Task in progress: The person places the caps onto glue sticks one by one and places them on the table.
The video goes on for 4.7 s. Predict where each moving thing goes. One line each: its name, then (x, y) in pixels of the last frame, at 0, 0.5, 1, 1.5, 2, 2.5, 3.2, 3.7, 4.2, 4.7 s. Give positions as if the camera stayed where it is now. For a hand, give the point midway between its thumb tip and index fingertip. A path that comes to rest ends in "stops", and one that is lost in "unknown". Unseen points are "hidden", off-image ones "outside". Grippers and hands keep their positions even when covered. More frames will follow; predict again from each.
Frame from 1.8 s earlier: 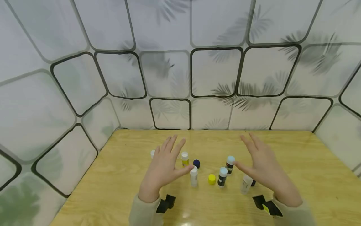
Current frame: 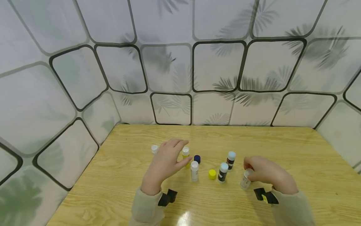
white glue stick: (246, 179) (243, 172) (242, 163) (241, 160) (228, 153) (218, 154) (213, 156) (213, 157) (209, 155) (207, 153)
left hand: (190, 149) (192, 149) (198, 152) (203, 155) (205, 156) (208, 158) (212, 157) (211, 157) (208, 156) (205, 154)
right hand: (246, 173) (245, 167) (247, 161) (249, 159) (238, 153) (228, 154) (222, 155) (221, 156) (228, 154) (244, 147)

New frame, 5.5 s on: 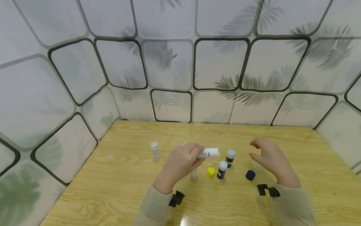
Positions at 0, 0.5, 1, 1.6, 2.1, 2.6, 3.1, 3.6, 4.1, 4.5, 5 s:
translucent glue stick cap: (258, 167) (258, 167) (258, 167) (258, 167) (258, 165) (258, 165) (258, 164) (258, 152) (252, 144) (238, 147) (228, 153)
right hand: (249, 149) (251, 157) (253, 161) (254, 164) (256, 163) (257, 164) (256, 163) (255, 152) (251, 143) (238, 147) (229, 153)

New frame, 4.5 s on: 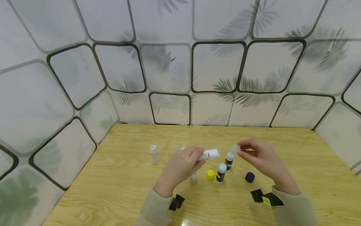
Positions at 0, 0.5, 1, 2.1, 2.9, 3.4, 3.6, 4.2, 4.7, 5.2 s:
translucent glue stick cap: (236, 149) (226, 154) (224, 156) (222, 157) (221, 156) (222, 154) (222, 153) (222, 149) (221, 147) (220, 145)
left hand: (204, 156) (206, 157) (206, 158) (207, 159) (207, 158) (209, 157) (208, 157) (213, 160) stops
right hand: (236, 149) (228, 155) (226, 155) (222, 158) (221, 157) (223, 154) (222, 154) (222, 149) (221, 146) (220, 145)

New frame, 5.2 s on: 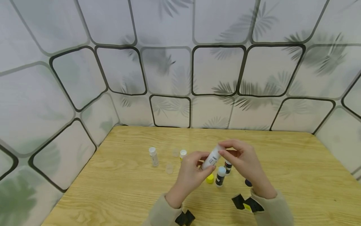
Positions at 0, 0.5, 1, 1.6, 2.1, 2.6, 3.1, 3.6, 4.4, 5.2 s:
white glue stick: (211, 159) (210, 156) (211, 154) (231, 146) (245, 142) (257, 142) (262, 145) (265, 149) (265, 154) (265, 152)
translucent glue stick cap: (219, 148) (217, 145) (218, 145) (242, 137) (257, 134) (266, 135) (268, 139) (269, 144) (268, 148) (269, 147)
right hand: (219, 148) (213, 149) (213, 149) (239, 140) (253, 136) (262, 137) (266, 139) (268, 145) (267, 150) (273, 141)

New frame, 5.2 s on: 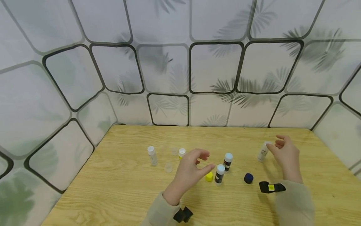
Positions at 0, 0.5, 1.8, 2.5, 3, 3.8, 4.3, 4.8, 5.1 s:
navy-labelled glue stick: (227, 162) (227, 162) (227, 162) (227, 162) (229, 154) (220, 148) (209, 154) stops
left hand: (212, 159) (209, 158) (208, 159) (207, 159) (206, 158) (205, 156) (206, 156) (208, 158) (207, 158)
right hand: (271, 138) (252, 136) (225, 157) (226, 158) (231, 149) (227, 144) (217, 149) stops

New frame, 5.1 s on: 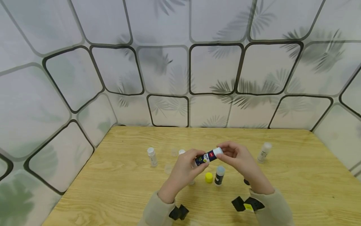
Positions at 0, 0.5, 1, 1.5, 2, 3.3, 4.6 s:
navy glue stick cap: (246, 182) (246, 182) (246, 182) (246, 182) (248, 181) (245, 163) (228, 148)
right hand: (216, 151) (222, 150) (233, 155) (239, 166) (244, 175) (243, 163) (230, 148)

